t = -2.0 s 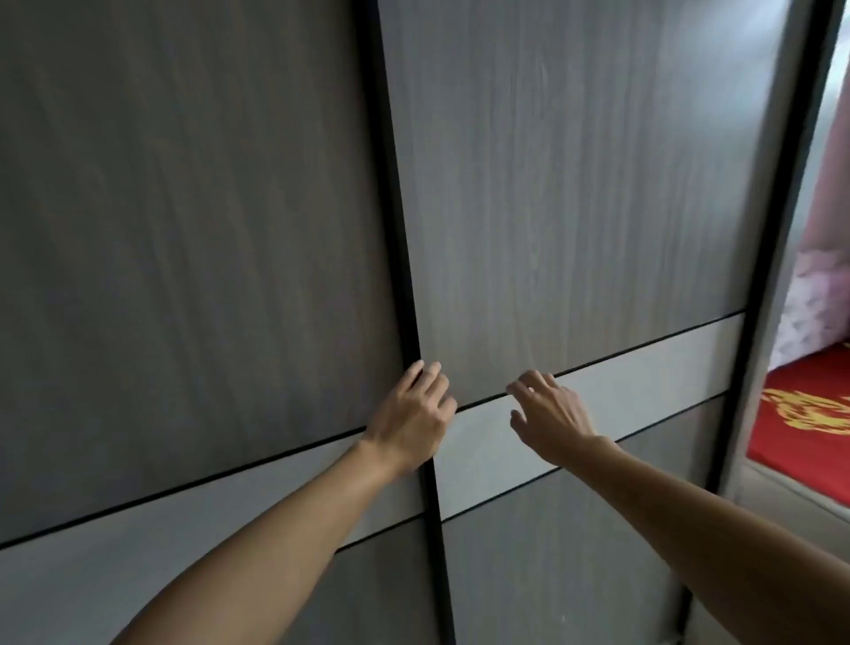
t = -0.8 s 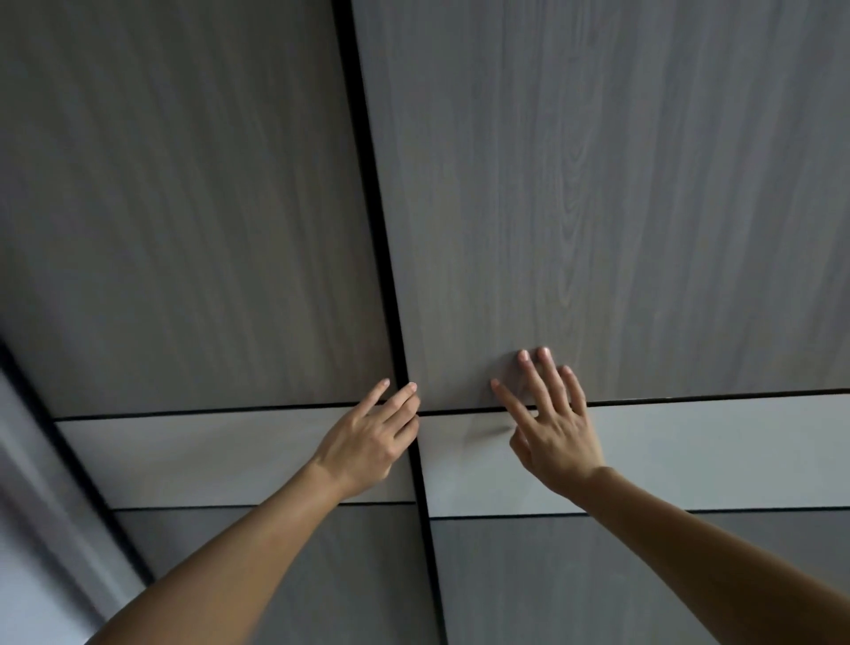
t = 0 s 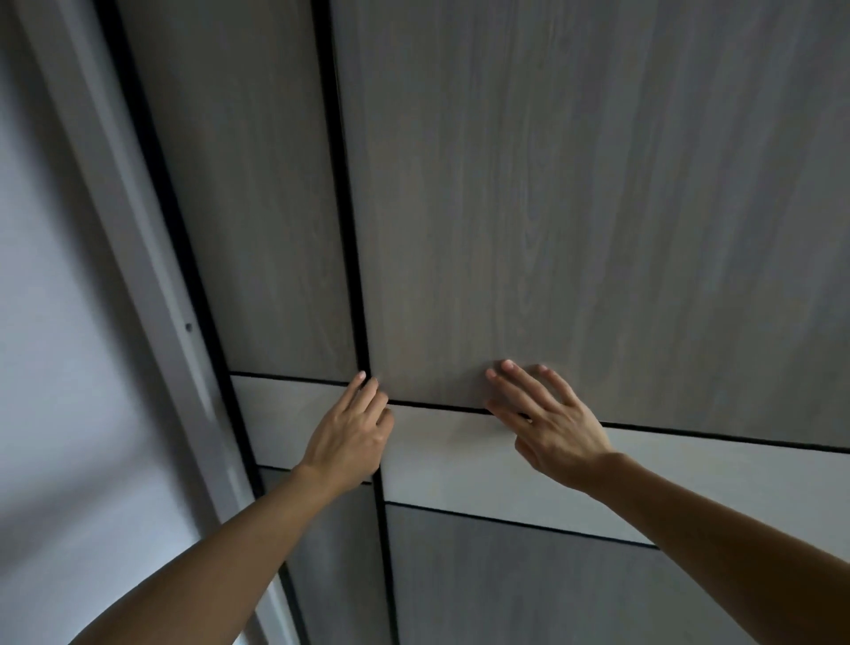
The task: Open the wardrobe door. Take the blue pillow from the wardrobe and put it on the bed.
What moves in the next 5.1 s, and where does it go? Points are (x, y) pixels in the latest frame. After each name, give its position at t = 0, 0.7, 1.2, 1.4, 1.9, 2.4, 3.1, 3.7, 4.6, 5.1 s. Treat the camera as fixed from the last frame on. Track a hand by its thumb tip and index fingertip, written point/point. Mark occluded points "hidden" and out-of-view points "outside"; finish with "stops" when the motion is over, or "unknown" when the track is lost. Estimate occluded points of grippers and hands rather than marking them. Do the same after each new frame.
gray sliding wardrobe door: (611, 306) (482, 295) (496, 315) (511, 317) outside outside outside outside outside hidden
blue pillow: hidden hidden hidden hidden (831, 599) (831, 599) (831, 599) (785, 585) outside outside
left hand: (367, 424)/(369, 418) (228, 439)/(226, 418) (205, 423)/(195, 414) (212, 426)/(212, 426) (540, 563)/(536, 550) outside outside outside/(776, 644) (804, 563)/(804, 535) outside
right hand: (523, 429)/(492, 394) (385, 426)/(358, 398) (369, 444)/(334, 402) (376, 463)/(351, 422) outside outside outside outside outside outside

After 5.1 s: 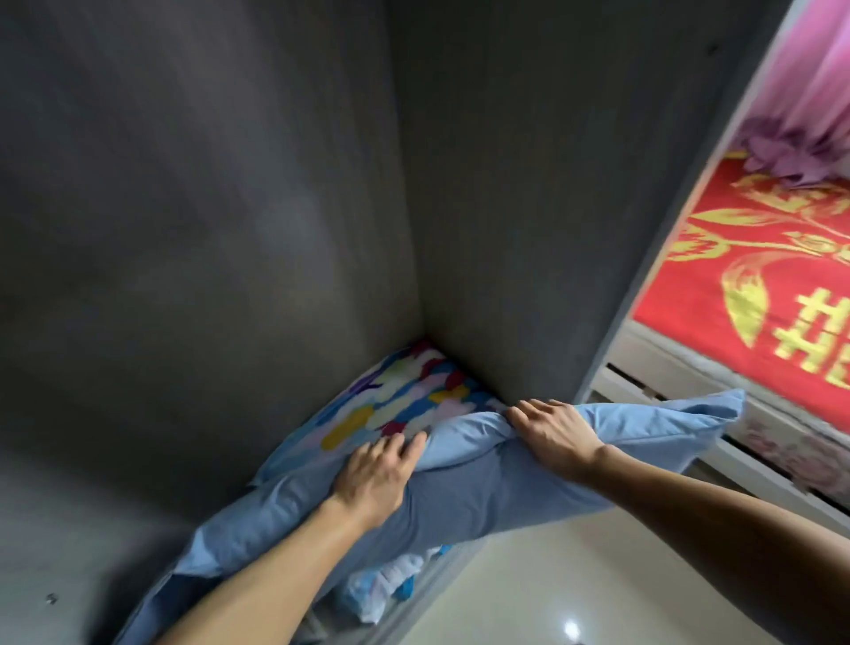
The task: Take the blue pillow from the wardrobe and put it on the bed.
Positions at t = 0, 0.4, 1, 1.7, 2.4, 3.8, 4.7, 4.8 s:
blue pillow: (452, 485) (725, 487) outside outside (760, 167) (737, 112) (732, 210) (728, 211)
left hand: (387, 491)/(412, 449) (613, 483)/(653, 444) outside (835, 208)/outside (703, 175)/(719, 161) (707, 106)/(716, 98) (697, 196)/(684, 191) (691, 196)/(669, 195)
right hand: (524, 434)/(518, 426) (814, 461)/(807, 451) outside outside (796, 146)/(785, 146) (763, 92)/(755, 90) (778, 219)/(796, 226) (775, 219)/(796, 228)

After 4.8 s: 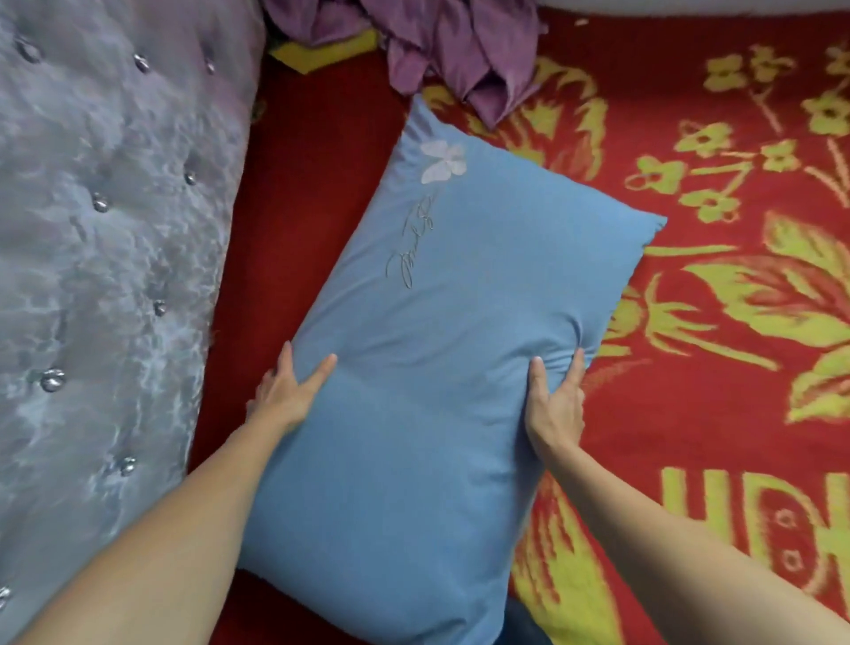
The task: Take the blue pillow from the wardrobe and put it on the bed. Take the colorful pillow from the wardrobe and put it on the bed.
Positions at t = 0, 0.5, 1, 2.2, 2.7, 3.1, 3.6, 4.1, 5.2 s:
blue pillow: (436, 379) (393, 331) (360, 209) (371, 220) stops
left hand: (331, 361)/(285, 345) (284, 298)/(228, 264) (271, 195)/(219, 168) outside outside outside unknown
right hand: (537, 362)/(580, 353) (500, 259)/(557, 232) (417, 129)/(456, 102) outside/(411, 642) outside outside outside unknown

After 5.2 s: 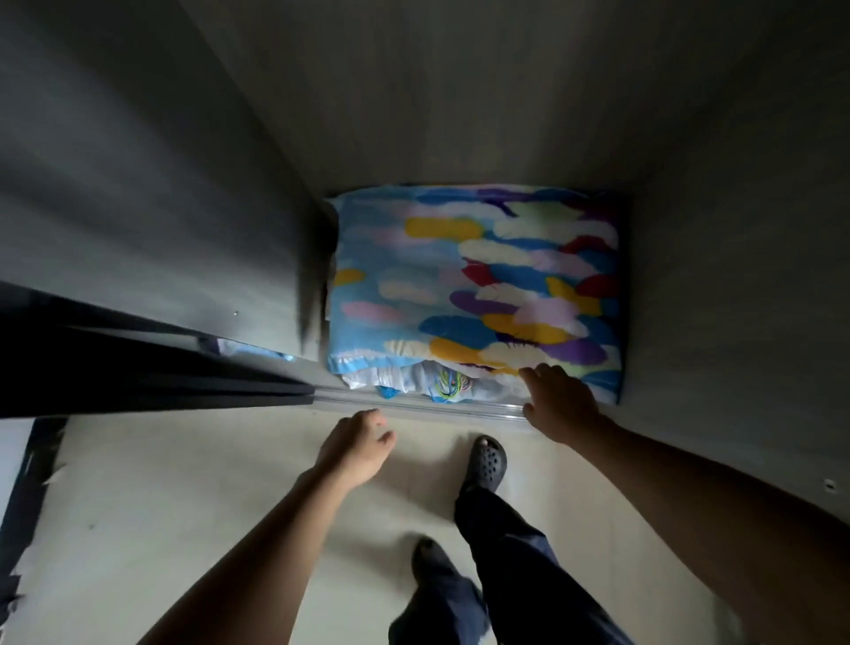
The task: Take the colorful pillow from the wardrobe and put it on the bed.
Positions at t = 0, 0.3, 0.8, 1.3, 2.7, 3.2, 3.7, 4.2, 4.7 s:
colorful patterned pillow: (475, 286) (475, 286) (468, 278) (484, 222) outside outside outside outside outside
left hand: (392, 434)/(384, 428) (414, 367)/(407, 339) (421, 371)/(422, 319) (403, 277)/(411, 234) outside/(447, 630) outside outside outside outside
right hand: (524, 403)/(524, 373) (511, 378)/(511, 330) (522, 353)/(519, 306) (532, 236)/(531, 203) outside outside outside unknown

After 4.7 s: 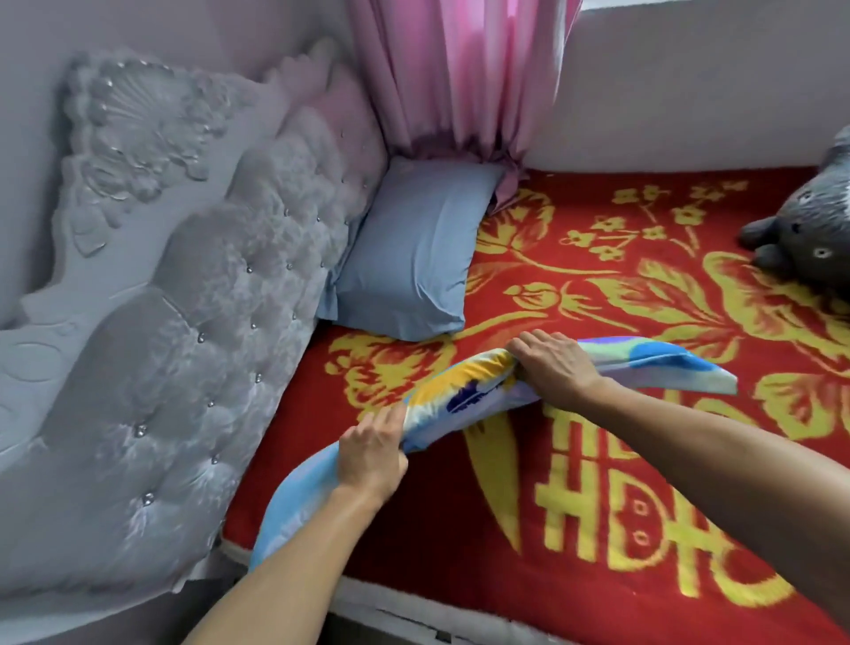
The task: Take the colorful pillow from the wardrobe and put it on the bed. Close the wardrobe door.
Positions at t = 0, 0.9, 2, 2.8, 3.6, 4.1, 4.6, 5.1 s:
colorful patterned pillow: (465, 396) (478, 467) (350, 390) (351, 410) (357, 428) stops
left hand: (394, 464)/(401, 425) (432, 433)/(430, 410) (295, 395)/(279, 381) (296, 450)/(293, 435) outside outside unknown
right hand: (516, 370)/(512, 350) (514, 514)/(555, 525) (388, 389)/(420, 369) (393, 435)/(406, 415) (407, 561)/(410, 549) outside unknown

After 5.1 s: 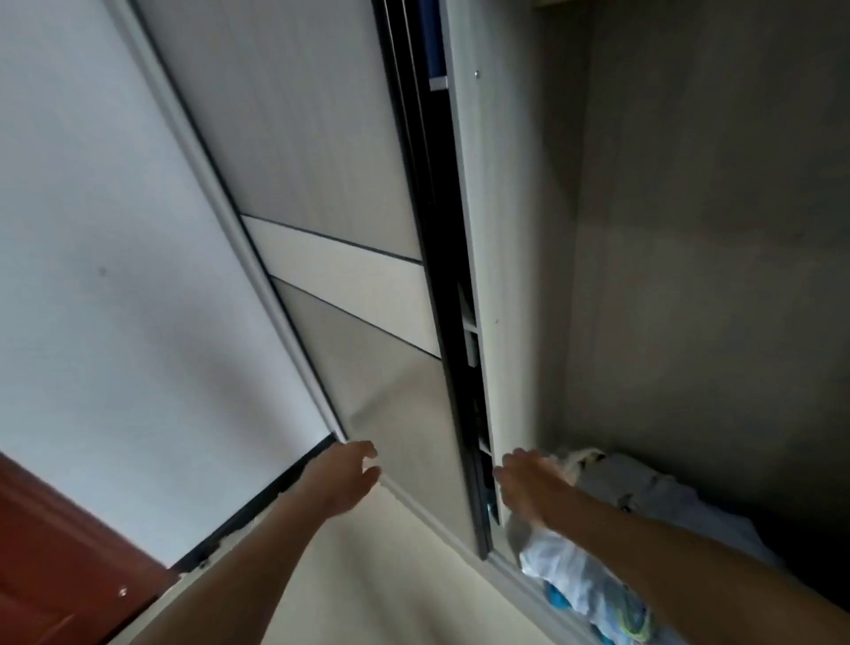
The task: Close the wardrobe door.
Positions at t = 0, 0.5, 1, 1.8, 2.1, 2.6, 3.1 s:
gray sliding wardrobe door: (332, 226) (326, 198) (328, 174) (461, 162) (565, 150) (799, 129) outside
left hand: (377, 462)/(374, 450) (422, 244)/(415, 248) (429, 233)/(415, 245) (642, 282)/(618, 283) (781, 332)/(761, 327) outside outside
right hand: (514, 506)/(512, 490) (445, 377)/(445, 364) (443, 388)/(452, 382) (603, 478)/(612, 480) (696, 525)/(711, 535) outside outside

